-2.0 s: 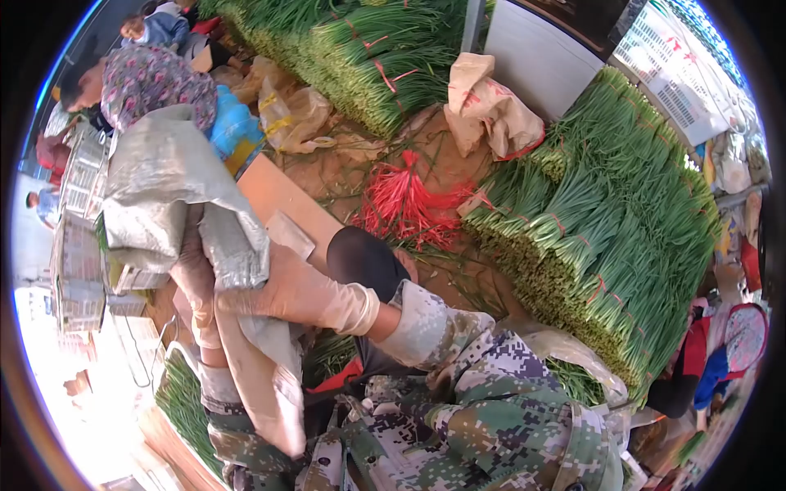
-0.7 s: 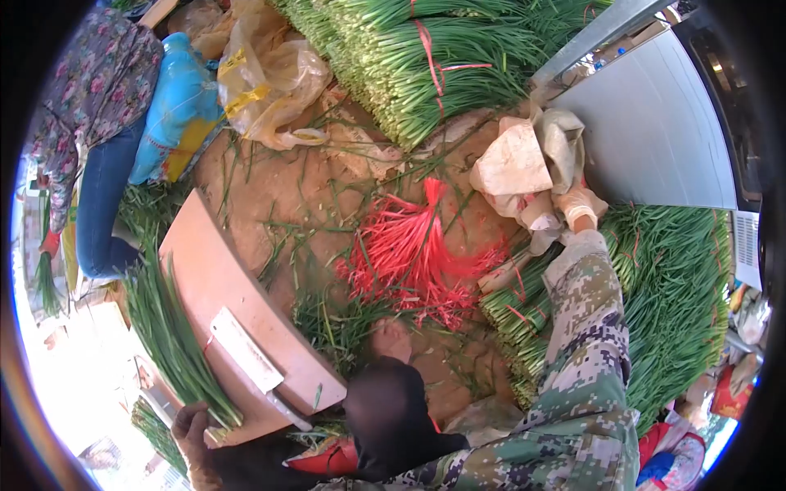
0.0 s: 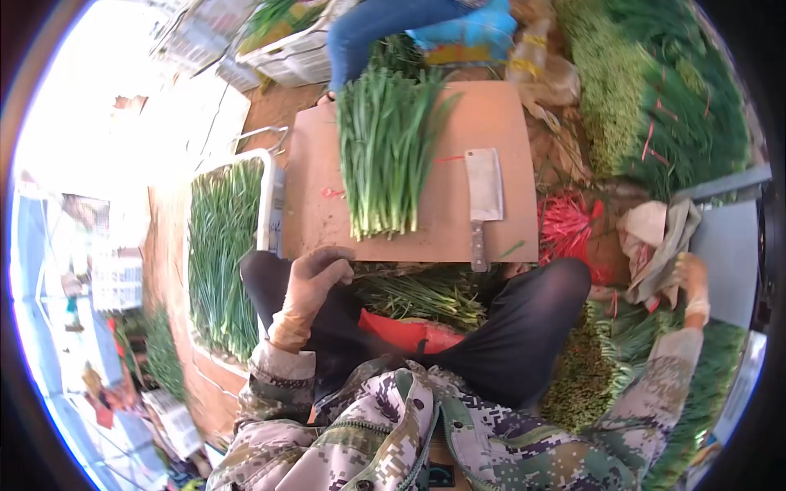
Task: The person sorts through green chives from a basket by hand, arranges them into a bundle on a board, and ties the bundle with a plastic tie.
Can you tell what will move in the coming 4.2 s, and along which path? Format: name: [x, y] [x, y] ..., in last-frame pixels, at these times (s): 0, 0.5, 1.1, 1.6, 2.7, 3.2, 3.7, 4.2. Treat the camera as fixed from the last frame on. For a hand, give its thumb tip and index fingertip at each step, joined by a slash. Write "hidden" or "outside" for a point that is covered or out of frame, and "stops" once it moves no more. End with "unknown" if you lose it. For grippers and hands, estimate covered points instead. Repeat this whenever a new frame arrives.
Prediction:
grey-white woven sack: [664, 252] [628, 283] stops
bunch of green chives: hidden hidden hidden [204, 285] [217, 281] [230, 287] [211, 299] [223, 297]
left hand: [345, 265]/[351, 255] [243, 322]/[241, 310] [207, 354]/[204, 352] [219, 332]/[211, 321] [225, 334]/[217, 332] [237, 333]/[217, 322] [199, 339]/[206, 325] [225, 344]/[227, 331]
right hand: [683, 255]/[678, 257] [433, 223]/[444, 224] [385, 321]/[388, 317] [359, 338]/[368, 330] [365, 331]/[373, 325] [366, 326]/[371, 320] [371, 325]/[374, 318] [335, 288]/[338, 276]

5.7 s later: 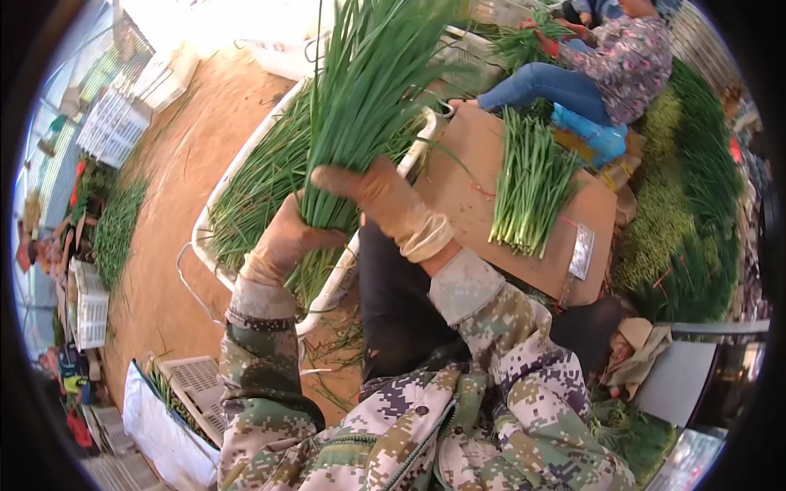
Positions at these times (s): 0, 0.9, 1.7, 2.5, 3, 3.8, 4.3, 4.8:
bunch of green chives: [350, 129] [464, 118] [385, 182] [381, 201] [416, 228] [389, 203] [391, 207] [411, 206]
left hand: [349, 240]/[344, 201] [436, 166]/[418, 115] [368, 145]/[366, 136] [336, 159]/[344, 142] [423, 182]/[432, 180] [341, 158]/[348, 148] [358, 167]/[369, 156] [393, 169]/[409, 161]
right hand: [319, 177]/[321, 157] [419, 155]/[425, 139] [428, 265]/[427, 264] [503, 286]/[499, 269] [475, 255]/[479, 252] [466, 282]/[482, 253] [444, 249]/[452, 236] [478, 257]/[480, 248]

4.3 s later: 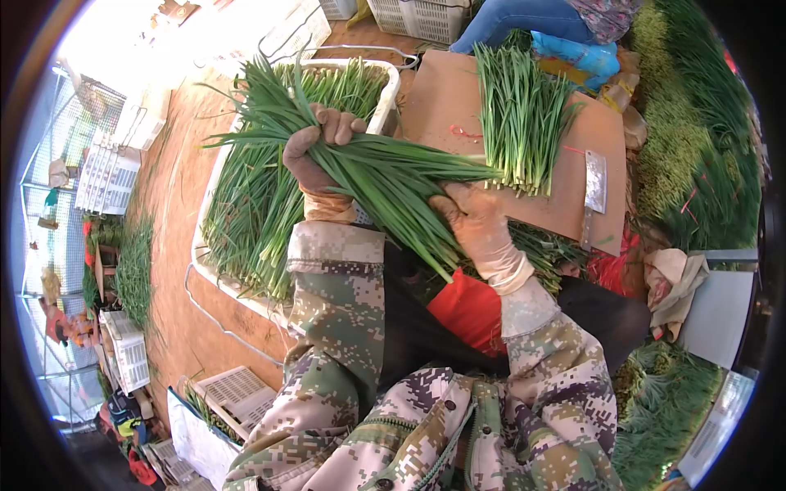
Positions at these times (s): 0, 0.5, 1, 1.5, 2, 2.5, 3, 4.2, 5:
bunch of green chives: [356, 166] [379, 159] [362, 164] [366, 165] [351, 159] [341, 158] [358, 165] stops
few chive stalks: hidden hidden hidden hidden [460, 190] [551, 221] [564, 181] hidden hidden
left hand: [307, 133]/[317, 117] [346, 124]/[363, 111] [302, 126]/[307, 112] [303, 129]/[311, 113] [302, 127]/[309, 113] [275, 129]/[280, 117] [309, 124]/[311, 121] [297, 128]/[302, 121] [286, 126]/[294, 116]
right hand: [432, 199]/[439, 182] [477, 201]/[478, 190] [521, 251]/[514, 251] [486, 235]/[505, 201] [499, 217]/[497, 201] [559, 255]/[545, 275] [582, 250]/[549, 238] [417, 188]/[442, 161] [483, 199]/[495, 166]

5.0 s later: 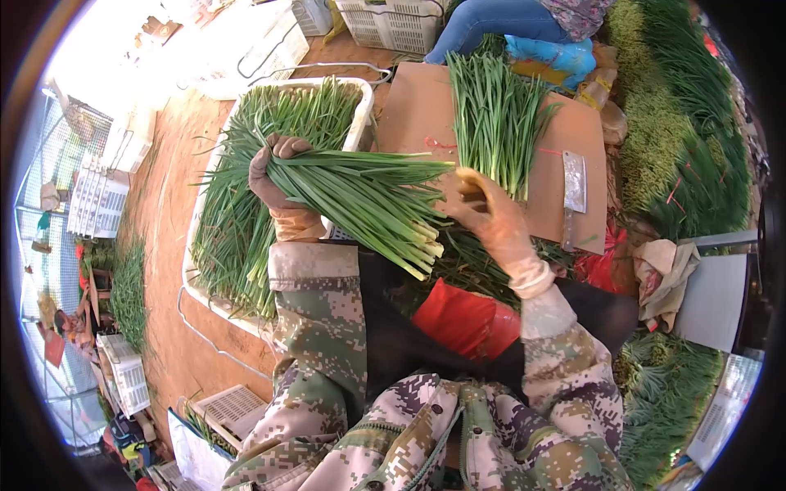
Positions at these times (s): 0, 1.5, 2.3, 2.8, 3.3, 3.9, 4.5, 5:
right hand: [451, 209]/[464, 175] [448, 195]/[451, 184] [441, 239]/[434, 243] [485, 258]/[493, 238] [425, 186]/[441, 175] [491, 293]/[501, 288] [439, 206]/[423, 206] [498, 287]/[506, 287]

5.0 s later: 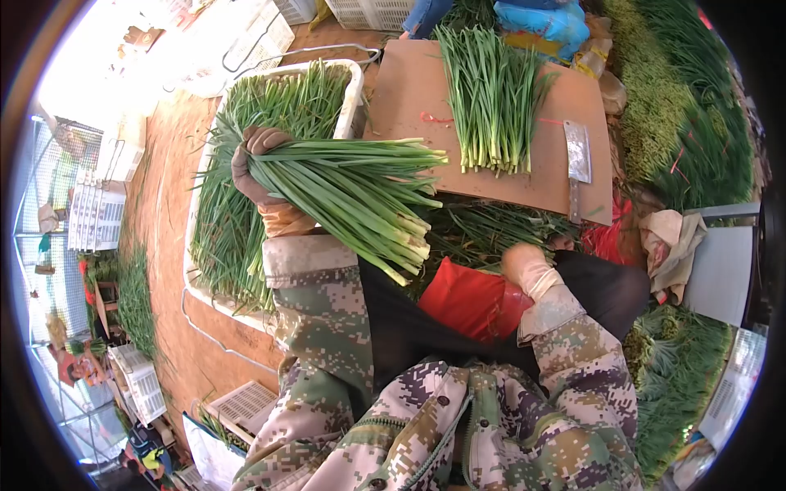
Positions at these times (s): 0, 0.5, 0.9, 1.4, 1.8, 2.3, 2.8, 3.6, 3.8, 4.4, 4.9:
bunch of green chives: [322, 178] [327, 180] [322, 179] [330, 176] [326, 168] [339, 161] [338, 162] [330, 168] [328, 169] [334, 176] [313, 172]
single chive stalk: hidden hidden hidden hidden hidden hidden hidden hidden hidden [422, 199] [486, 199]
left hand: [239, 153]/[241, 143] [246, 148]/[248, 143] [248, 147]/[249, 149] [251, 148]/[254, 136] [253, 139]/[259, 127] [279, 133]/[285, 127] [276, 135]/[285, 129] [269, 133]/[274, 119] [271, 132]/[278, 117] [296, 131]/[309, 116] [258, 139]/[266, 122]
right hand: [505, 264]/[513, 264] [432, 189]/[423, 184] [453, 216]/[449, 222] [432, 198]/[419, 191] [477, 248]/[478, 245] [446, 214]/[441, 227] [484, 247]/[481, 231] [452, 239]/[454, 224] [452, 233]/[454, 223] [491, 195]/[484, 214] [602, 267]/[604, 286]

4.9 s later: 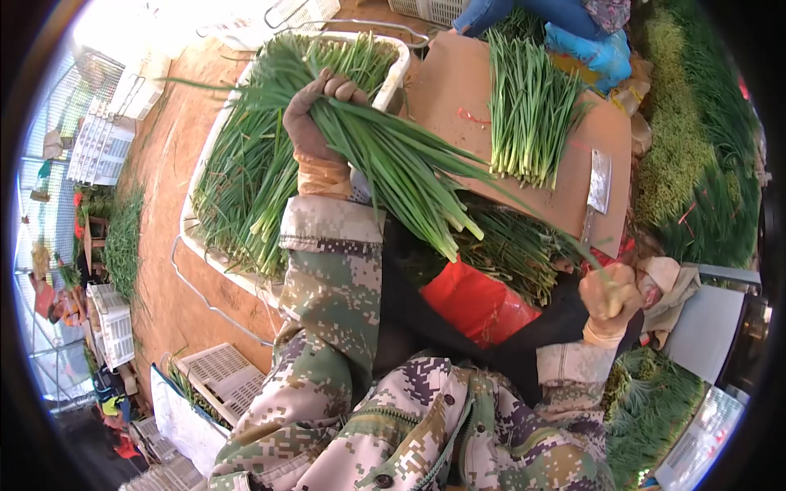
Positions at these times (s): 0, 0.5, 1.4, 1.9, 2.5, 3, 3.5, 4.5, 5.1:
bunch of green chives: [362, 137] [352, 145] [363, 163] [359, 171] [366, 163] [366, 165] [350, 145] [451, 148] [412, 149]
left hand: [312, 89]/[325, 75] [293, 96]/[299, 89] [296, 110]/[299, 104] [276, 114]/[276, 114] [299, 106]/[303, 103] [292, 94]/[295, 89] [329, 81]/[335, 90] [457, 105]/[464, 98] [381, 82]/[399, 72]
right hand: [616, 291]/[614, 309] [543, 265]/[546, 250] [483, 176]/[479, 171] [519, 251]/[522, 235] [479, 198]/[469, 192] [516, 262]/[514, 263] [537, 189]/[538, 164] [451, 202]/[440, 168] [528, 191]/[503, 192]

